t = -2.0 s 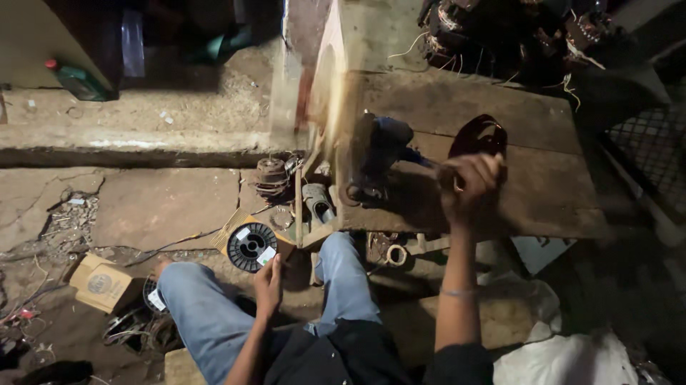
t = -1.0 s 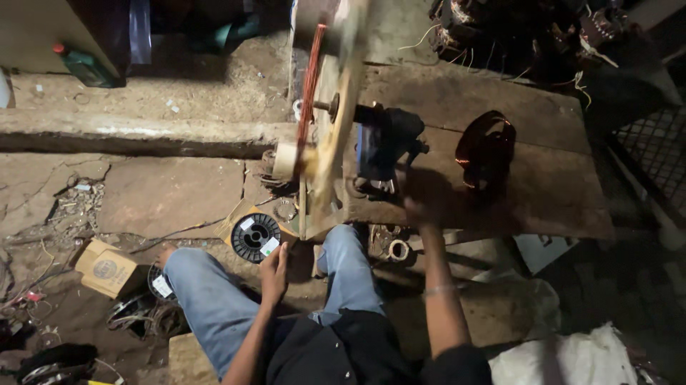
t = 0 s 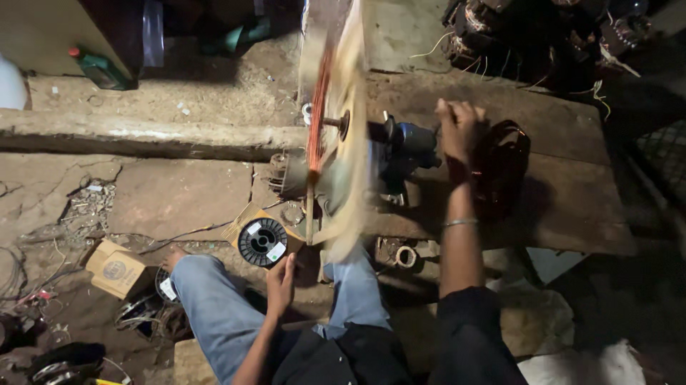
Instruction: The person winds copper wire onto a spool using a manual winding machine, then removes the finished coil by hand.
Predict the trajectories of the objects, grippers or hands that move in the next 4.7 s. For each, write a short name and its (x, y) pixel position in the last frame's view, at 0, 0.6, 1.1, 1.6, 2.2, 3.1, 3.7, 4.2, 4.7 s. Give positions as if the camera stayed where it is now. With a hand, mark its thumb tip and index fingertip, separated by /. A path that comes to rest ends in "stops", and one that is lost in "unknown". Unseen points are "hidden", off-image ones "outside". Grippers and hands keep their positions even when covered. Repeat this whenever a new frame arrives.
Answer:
metal crank handle: (444, 128) (419, 187) (459, 162) (433, 132) (423, 198) (441, 136) (424, 193) (456, 151) (439, 145)
single copper wire coil: (318, 109) (320, 109) (320, 102) (322, 129) (317, 121) (321, 103) (316, 106) (319, 124) (320, 108)
right hand: (440, 105)/(442, 114) (405, 217)/(420, 213) (469, 153)/(474, 155) (433, 118)/(433, 124) (414, 222)/(426, 217) (440, 115)/(434, 114) (414, 217)/(432, 217) (475, 138)/(476, 142) (431, 133)/(431, 135)

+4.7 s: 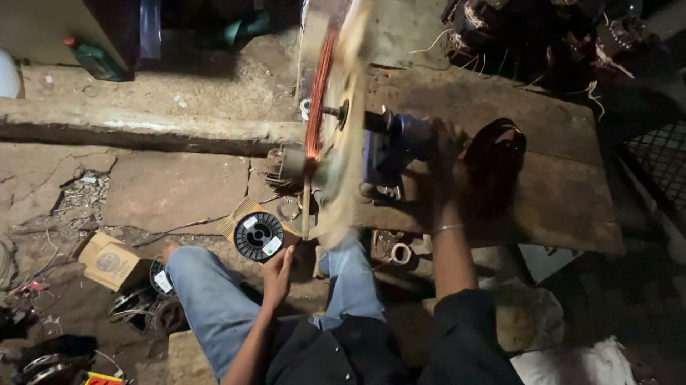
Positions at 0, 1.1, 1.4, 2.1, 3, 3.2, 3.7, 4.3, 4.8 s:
wooden winding arm with two cylindrical pegs: (347, 115) (345, 118) (353, 123) (355, 129) (345, 113) (350, 110) (351, 117) (347, 120) (350, 111)
metal crank handle: (435, 137) (447, 129) (434, 132) (438, 186) (426, 154) (410, 175) (452, 164) (436, 139) (413, 174)
single copper wire coil: (318, 98) (315, 114) (322, 121) (318, 133) (318, 86) (320, 84) (323, 95) (319, 109) (322, 96)
left hand: (291, 250)/(294, 262) (286, 252)/(289, 264) (289, 251)/(293, 263) (292, 253)/(296, 261) (291, 253)/(291, 261) (292, 257)/(292, 263) (295, 253)/(293, 267) (294, 232)/(299, 249) (301, 195)/(298, 217)
right hand: (427, 125)/(428, 127) (459, 103)/(463, 107) (433, 118)/(429, 122) (434, 210)/(448, 206) (416, 151)/(420, 146) (403, 197)/(408, 191) (467, 166)/(466, 166) (434, 125)/(430, 130) (407, 189)/(415, 185)

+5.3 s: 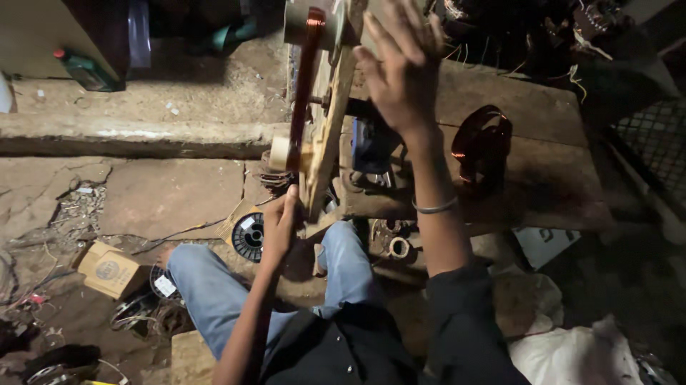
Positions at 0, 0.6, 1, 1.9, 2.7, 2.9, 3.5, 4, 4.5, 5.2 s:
wooden winding arm with two cylindrical pegs: (337, 102) (349, 104) hidden hidden hidden (360, 109) (361, 113) (346, 114) (334, 95) (334, 95)
single copper wire coil: (304, 90) hidden hidden hidden hidden (326, 104) (319, 107) (319, 107) (319, 107) (315, 71)
left hand: (293, 191)/(304, 209) (324, 121)/(334, 87) (309, 112)/(316, 75) (304, 94)/(304, 57) (312, 102)/(311, 70) (313, 107)/(307, 80) (274, 156)/(286, 129) (311, 142)/(310, 146) (262, 113)/(266, 115) (343, 3)/(328, 6)
right hand: (358, 39)/(370, 11) (378, 118)/(377, 124) (336, 60)/(324, 41) (314, 68)/(314, 71) (329, 91)/(336, 101) (403, 186)/(415, 173) (378, 248)/(381, 236) (387, 115)/(403, 87) (332, 200)/(328, 193) (303, 141)/(287, 138)

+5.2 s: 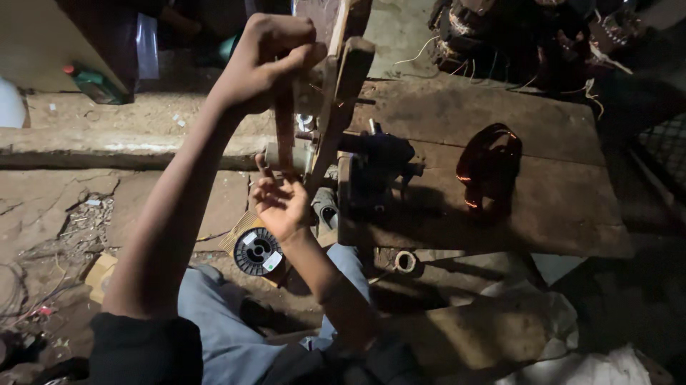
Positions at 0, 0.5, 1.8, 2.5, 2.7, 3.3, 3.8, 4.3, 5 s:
single copper wire coil: (285, 120) (271, 112) (271, 333) (291, 340) (279, 351) (283, 344) (270, 312) (274, 289) (267, 303)
bundle of copper wire coils: (490, 166) (490, 166) (490, 166) (490, 166) (490, 166) (490, 166) (490, 166) (500, 151) (507, 184)
left hand: (312, 50)/(298, 51) (298, 15)/(287, 43) (291, 296)/(287, 279) (294, 312)/(294, 292) (278, 280)/(285, 267) (288, 310)/(284, 301) (264, 304)/(273, 283) (263, 284)/(265, 257) (246, 282)/(260, 286)
right hand: (288, 175)/(270, 173) (273, 174)/(267, 164) (311, 307)/(298, 282) (312, 264)/(305, 267) (305, 283)/(289, 276) (306, 282)/(299, 272) (399, 200)/(396, 185) (461, 152)/(498, 142) (487, 183)/(492, 185)

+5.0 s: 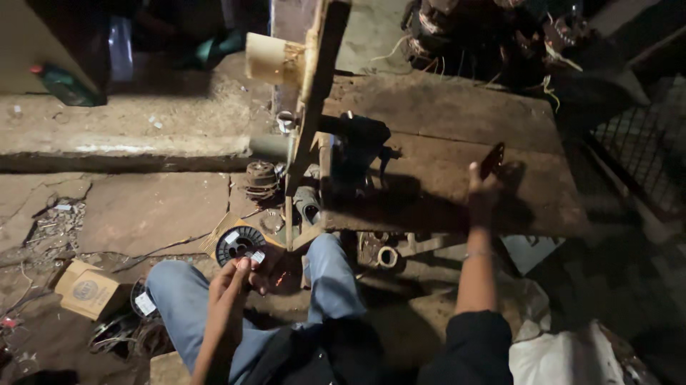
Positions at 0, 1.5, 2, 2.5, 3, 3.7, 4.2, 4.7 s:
single copper wire coil: (268, 276) (255, 288) (285, 297) (288, 294) (282, 282) (266, 283) (259, 277) (258, 305)
bundle of copper wire coils: (492, 166) (215, 294) (245, 302) (230, 300) (256, 290) (240, 291) (236, 288) (242, 323)
left hand: (245, 262)/(258, 267) (280, 290)/(277, 260) (285, 306)/(293, 280) (271, 290)/(286, 278) (278, 284)/(288, 273) (263, 267)/(274, 260) (252, 270)/(272, 270) (290, 321)/(297, 305)
right hand: (474, 165)/(479, 168) (305, 284)/(307, 260) (290, 276)/(282, 262) (318, 254)/(296, 249) (299, 258)/(282, 242) (316, 246)/(284, 243) (295, 275)/(281, 273) (278, 311)/(241, 268)

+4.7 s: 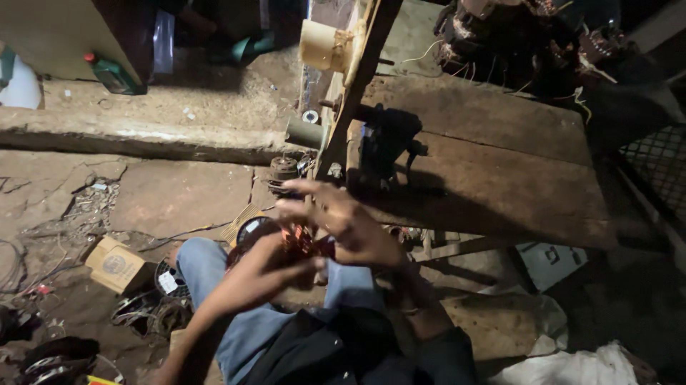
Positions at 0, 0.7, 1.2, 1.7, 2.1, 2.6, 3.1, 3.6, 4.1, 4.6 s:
single copper wire coil: (289, 246) (312, 264) (276, 238) (277, 192) (336, 215) (329, 235) (303, 206) (310, 198) (301, 201) (282, 186)
bundle of copper wire coils: (281, 246) (308, 264) (276, 238) (277, 192) (336, 215) (329, 235) (303, 206) (310, 198) (301, 201) (284, 186)
left hand: (315, 268)/(320, 257) (313, 266)/(297, 255) (232, 222)/(238, 222) (277, 211)/(277, 223) (304, 267)/(306, 242) (306, 277)/(312, 263) (274, 261)/(283, 257) (293, 246)/(300, 255) (307, 257)/(313, 264) (294, 245)/(299, 252)
right hand: (308, 250)/(282, 203) (309, 271)/(303, 242) (329, 274)/(328, 264) (318, 229)/(312, 225) (339, 237)/(350, 163) (316, 239)/(315, 211) (330, 257)/(319, 249) (323, 245)/(322, 248) (334, 251)/(330, 259) (327, 256)/(320, 256)

